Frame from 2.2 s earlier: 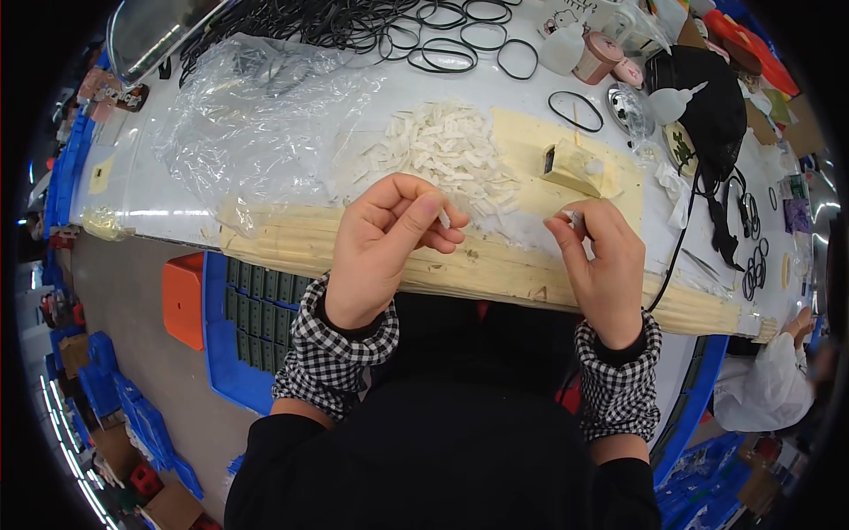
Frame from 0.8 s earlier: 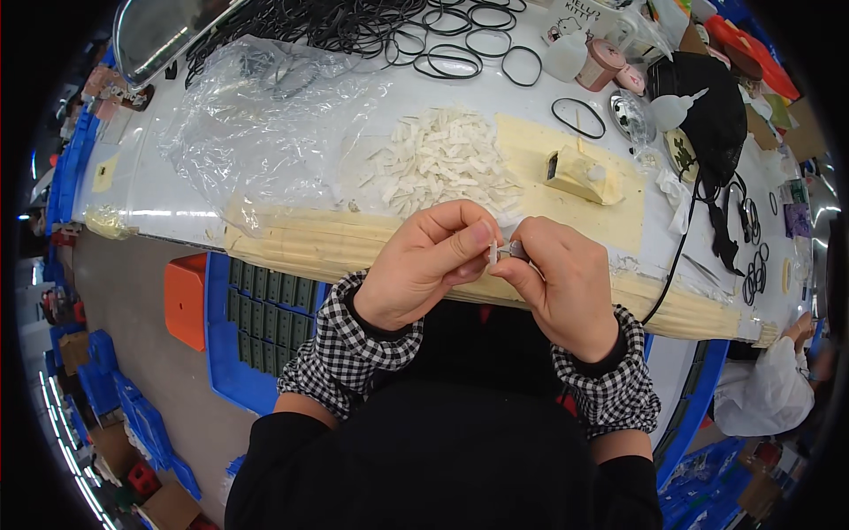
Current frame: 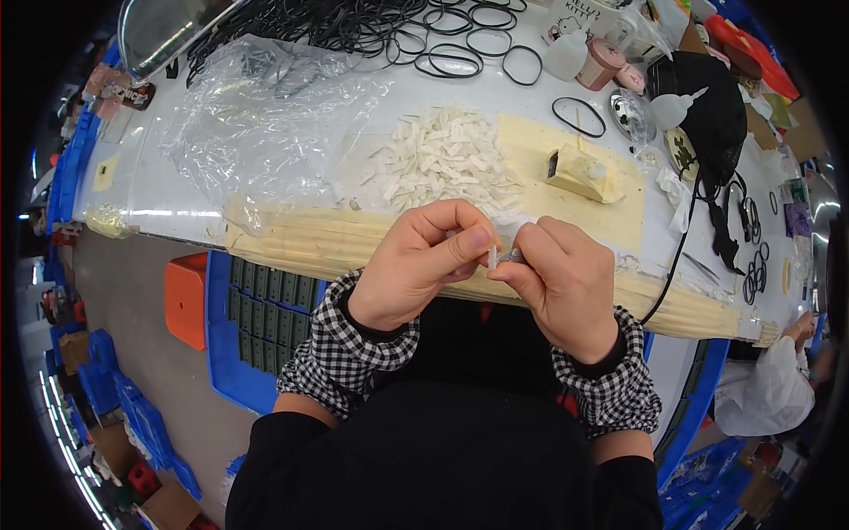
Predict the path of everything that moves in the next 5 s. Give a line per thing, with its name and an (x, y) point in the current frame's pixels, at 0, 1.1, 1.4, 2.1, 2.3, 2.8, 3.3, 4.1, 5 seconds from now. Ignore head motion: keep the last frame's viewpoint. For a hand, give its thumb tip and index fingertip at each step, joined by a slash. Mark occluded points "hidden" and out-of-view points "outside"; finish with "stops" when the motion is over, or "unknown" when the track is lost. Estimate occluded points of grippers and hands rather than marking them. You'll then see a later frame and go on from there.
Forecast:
small black-handled metal cutter: (513, 254) (576, 236) (545, 233) (527, 243) (520, 244) (519, 248) (519, 252) (518, 256) (546, 247)
small white plastic strip: (492, 257) (469, 224) (447, 222) (500, 240) (499, 246) (498, 250) (499, 252) (499, 256) (493, 248)
left hand: (483, 230)/(484, 248) (453, 200)/(467, 209) (447, 191)/(474, 196) (485, 217)/(496, 233) (486, 224)/(496, 238) (486, 227)/(493, 243) (488, 230)/(495, 246) (489, 233)/(494, 250) (479, 225)/(481, 243)
right hand: (485, 274)/(527, 258) (562, 232)/(572, 223) (547, 241)/(546, 226) (496, 265)/(532, 249) (491, 267)/(527, 253) (490, 268)/(529, 254) (491, 272)/(531, 257) (491, 274)/(533, 259) (515, 259)/(551, 252)

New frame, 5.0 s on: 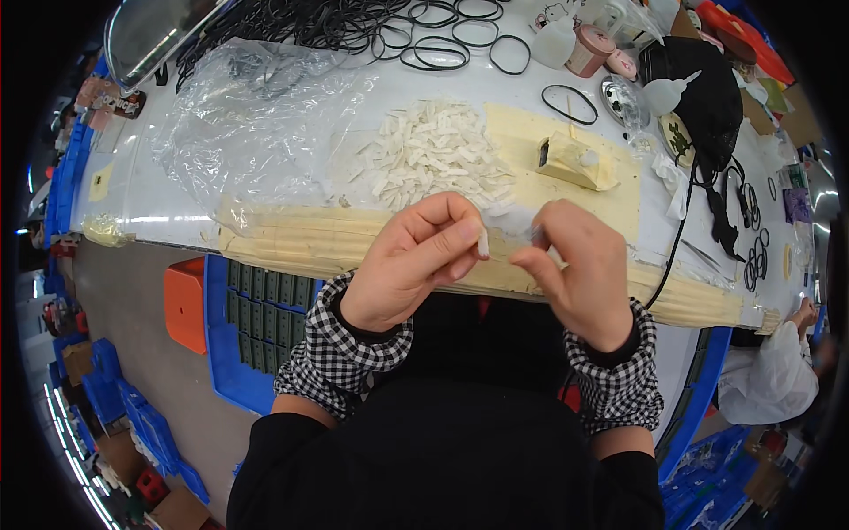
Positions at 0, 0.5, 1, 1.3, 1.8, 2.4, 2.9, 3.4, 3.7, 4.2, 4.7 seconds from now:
small black-handled metal cutter: (539, 238) (527, 234) (566, 220) (555, 233) (507, 225) stops
small white plastic strip: (483, 241) (421, 220) (468, 220) (499, 220) (484, 225) stops
left hand: (468, 217)/(471, 236) (418, 184)/(447, 180) (480, 212)/(501, 195) (482, 208)/(496, 200) (469, 202)/(486, 215) (471, 207)/(484, 217) stops
right hand: (507, 251)/(544, 243) (521, 240)/(529, 229) (534, 216)/(544, 213) (505, 218)/(513, 209) (478, 240)/(523, 232) stops

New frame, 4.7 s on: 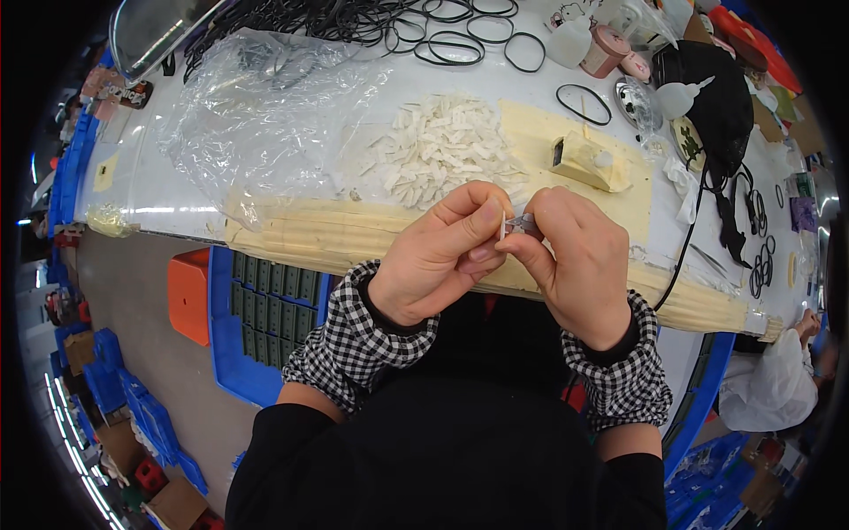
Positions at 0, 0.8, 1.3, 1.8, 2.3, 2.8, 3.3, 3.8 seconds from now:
small black-handled metal cutter: (523, 224) (523, 224) (552, 209) (547, 207) (567, 201) (597, 235) (574, 241) (530, 242)
small white plastic strip: (503, 227) (505, 225) (437, 187) hidden hidden hidden hidden hidden
small white plastic strip: hidden hidden hidden hidden hidden (531, 215) (518, 220) (501, 236)
left hand: (488, 201)/(501, 211) (487, 201)/(504, 213) (423, 166)/(446, 167) (480, 209)/(479, 198) (506, 218)/(505, 210) (515, 223)/(530, 224) (496, 207)/(510, 216) (488, 208)/(500, 225)
right hand: (495, 242)/(535, 227) (495, 242)/(533, 229) (567, 236)/(553, 185) (569, 237)/(550, 176) (574, 222)/(559, 202) (545, 218)/(550, 213) (524, 233)/(534, 230) (502, 255)/(538, 247)

